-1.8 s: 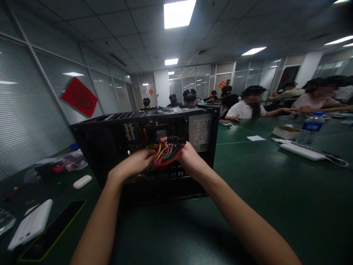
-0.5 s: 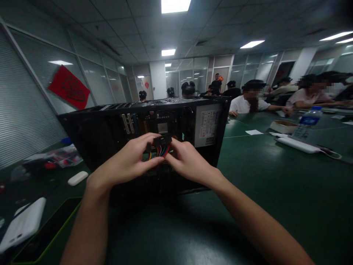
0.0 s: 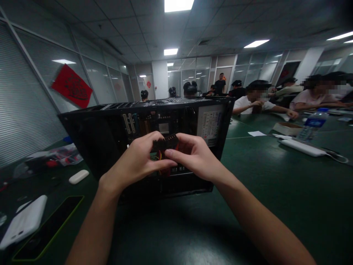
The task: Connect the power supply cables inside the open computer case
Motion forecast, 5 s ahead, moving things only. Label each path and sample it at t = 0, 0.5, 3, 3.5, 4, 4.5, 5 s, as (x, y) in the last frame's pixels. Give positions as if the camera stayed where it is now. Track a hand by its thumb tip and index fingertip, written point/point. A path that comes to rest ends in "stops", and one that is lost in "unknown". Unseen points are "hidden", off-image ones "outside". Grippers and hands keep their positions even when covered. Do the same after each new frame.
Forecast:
multicolored cable bundle with black 24-pin connector: (165, 149) (164, 145) (171, 156) (171, 159) (169, 154) (176, 149) (176, 150)
right hand: (164, 154)/(165, 153) (163, 149)/(163, 149) (159, 151)/(164, 156) (162, 144)/(161, 151) (162, 139)/(161, 147) (173, 135)/(174, 141) (181, 131)/(179, 148)

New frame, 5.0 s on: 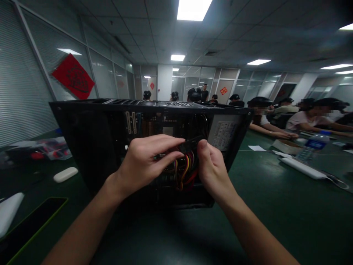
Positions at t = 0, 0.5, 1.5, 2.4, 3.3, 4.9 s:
multicolored cable bundle with black 24-pin connector: (188, 160) (187, 163) (188, 159) (167, 164) (167, 168) (164, 167)
left hand: (181, 154)/(186, 143) (182, 159)/(188, 146) (176, 159)/(183, 149) (164, 155)/(165, 156) (160, 159)/(161, 159) (158, 159)/(157, 160)
right hand: (199, 139)/(189, 158) (197, 139)/(193, 159) (202, 138)/(184, 143) (174, 161)/(167, 151) (175, 165)/(170, 161) (175, 163)/(171, 162)

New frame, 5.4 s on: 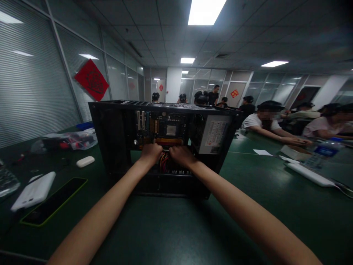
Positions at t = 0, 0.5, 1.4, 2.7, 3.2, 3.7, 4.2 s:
left hand: (162, 153)/(159, 152) (162, 153)/(160, 153) (165, 151)/(165, 152) (165, 152)/(166, 153) (165, 152)/(166, 152) (165, 152)/(166, 153) (154, 163)/(155, 157)

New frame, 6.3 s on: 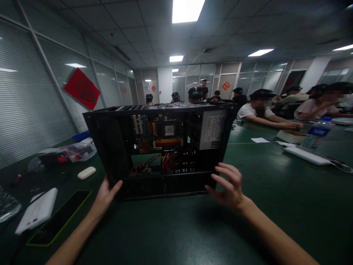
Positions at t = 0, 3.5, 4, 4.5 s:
black open computer case: (161, 151) (243, 144) (241, 142) (223, 142)
left hand: (122, 176)/(117, 168) (252, 196)/(226, 164) (232, 192)/(211, 163) (191, 190)/(182, 165)
right hand: (205, 183)/(208, 174) (270, 145)/(265, 148) (274, 147)/(267, 149) unknown

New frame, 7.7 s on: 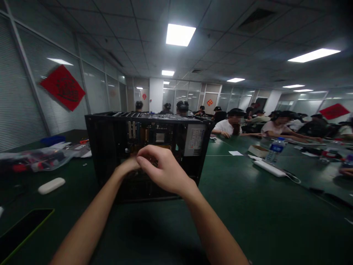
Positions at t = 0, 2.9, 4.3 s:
thin power cables with white Molex connectors: hidden (145, 179) (164, 165)
right hand: (139, 159)/(137, 160) (172, 184)/(171, 181) (191, 126)/(182, 134)

